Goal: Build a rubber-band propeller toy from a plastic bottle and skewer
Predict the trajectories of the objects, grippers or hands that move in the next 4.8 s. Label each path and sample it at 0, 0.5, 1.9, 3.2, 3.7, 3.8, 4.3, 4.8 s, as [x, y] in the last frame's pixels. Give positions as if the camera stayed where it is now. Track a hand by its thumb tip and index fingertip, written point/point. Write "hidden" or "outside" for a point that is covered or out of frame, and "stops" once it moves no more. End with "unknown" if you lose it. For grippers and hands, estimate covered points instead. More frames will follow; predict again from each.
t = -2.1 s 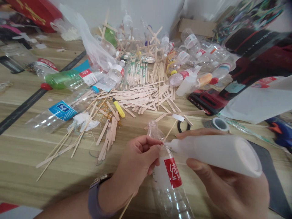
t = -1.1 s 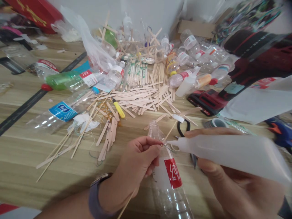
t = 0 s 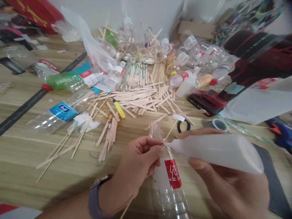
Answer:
white squeeze glue bottle: [218, 151] [218, 154] [220, 155] [222, 151] [224, 156] [219, 155] [223, 147] [238, 147]
right hand: [185, 156]/[189, 137] [182, 158]/[187, 138] [186, 156]/[191, 139] [187, 153]/[193, 135] [186, 156]/[192, 138] [184, 156]/[189, 139] [188, 153]/[193, 133] [202, 150]/[199, 133]

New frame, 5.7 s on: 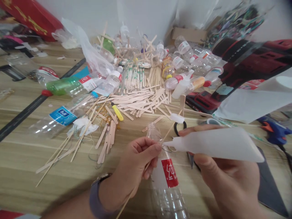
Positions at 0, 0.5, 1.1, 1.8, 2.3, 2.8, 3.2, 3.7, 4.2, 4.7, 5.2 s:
white squeeze glue bottle: [218, 144] [226, 131] [203, 100] [190, 102] [196, 103] stops
skewer with white cap and propeller: [160, 145] [157, 149] [156, 152] [154, 154] [154, 155] [158, 158] [158, 157] [156, 152] [157, 150] [158, 154] [166, 156]
left hand: [166, 143]/[157, 151] [164, 145]/[157, 154] [164, 146]/[157, 157] [162, 145]/[155, 156] [167, 143]/[157, 152] [171, 144]/[161, 156] [169, 146]/[160, 156] [164, 141]/[154, 156] [167, 141]/[156, 153] [168, 144]/[151, 157] [174, 151]/[160, 159]
right hand: [191, 149]/[189, 134] [248, 125]/[225, 108] [203, 98]/[194, 99] [200, 101]/[189, 102] [187, 130]/[189, 139] [170, 135]/[183, 143] [181, 125]/[186, 136] [155, 168]/[172, 192] [160, 162]/[177, 188] [175, 134]/[166, 139] [175, 135]/[174, 145]

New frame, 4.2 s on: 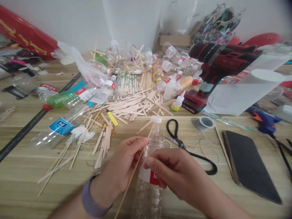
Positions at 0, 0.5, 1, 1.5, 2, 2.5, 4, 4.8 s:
skewer with white cap and propeller: [144, 148] [145, 152] [152, 152] [153, 153] stops
left hand: [151, 139]/[144, 151] [153, 142]/[139, 155] [158, 148]/[147, 156] [159, 149]/[150, 157] [158, 148]/[152, 158] [159, 146]/[145, 158] [155, 150]/[153, 161] [153, 152]/[147, 166]
right hand: [145, 159]/[161, 181] [160, 132]/[155, 138] [158, 133]/[160, 143] [156, 133]/[164, 144] [156, 133]/[163, 144] [157, 132]/[165, 143] [155, 136]/[159, 144] [154, 139]/[157, 147]

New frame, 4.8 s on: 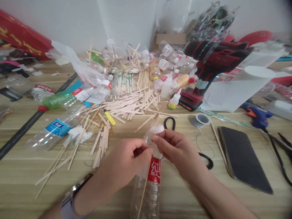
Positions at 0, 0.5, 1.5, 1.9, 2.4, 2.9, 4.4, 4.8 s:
left hand: [150, 149]/[144, 163] [152, 153]/[150, 161] [151, 157]/[147, 145] [153, 157]/[143, 148] [153, 156]/[146, 152] [151, 157]/[150, 152] [153, 154]/[139, 149] [153, 158]/[140, 149]
right hand: [151, 137]/[154, 144] [151, 137]/[155, 145] [147, 139]/[149, 149] [147, 140]/[152, 149] [147, 139]/[152, 148] [148, 139]/[153, 150] [147, 141]/[150, 152] [148, 141]/[151, 152]

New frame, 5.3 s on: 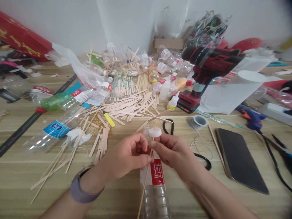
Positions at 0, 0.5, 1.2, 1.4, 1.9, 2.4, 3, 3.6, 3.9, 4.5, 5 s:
left hand: [154, 158]/[143, 152] [149, 150]/[143, 151] [151, 159]/[145, 157] [153, 158]/[145, 155] [153, 156]/[141, 152] [151, 156]/[140, 151] [152, 156]/[138, 153] [151, 148]/[135, 148] [152, 147]/[138, 147] [152, 150]/[147, 152] [155, 152]/[147, 159]
right hand: [147, 142]/[151, 152] [147, 142]/[151, 152] [147, 142]/[154, 152] [147, 142]/[152, 152] [145, 141]/[152, 151] [145, 140]/[151, 150] [145, 139]/[151, 150] [141, 150]/[143, 148] [142, 149]/[147, 150] [147, 143]/[150, 141] [148, 140]/[151, 138]

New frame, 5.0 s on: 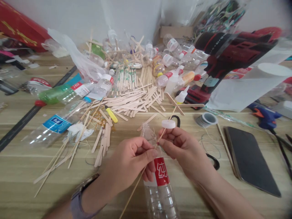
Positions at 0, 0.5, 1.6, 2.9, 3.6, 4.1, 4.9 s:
skewer with white cap and propeller: [155, 149] [155, 148] [158, 142] [156, 143] stops
left hand: [163, 152]/[154, 159] [165, 148]/[155, 155] [161, 148]/[159, 147] [156, 146]/[157, 146] stops
right hand: [156, 139]/[158, 136] [158, 138]/[157, 130] stops

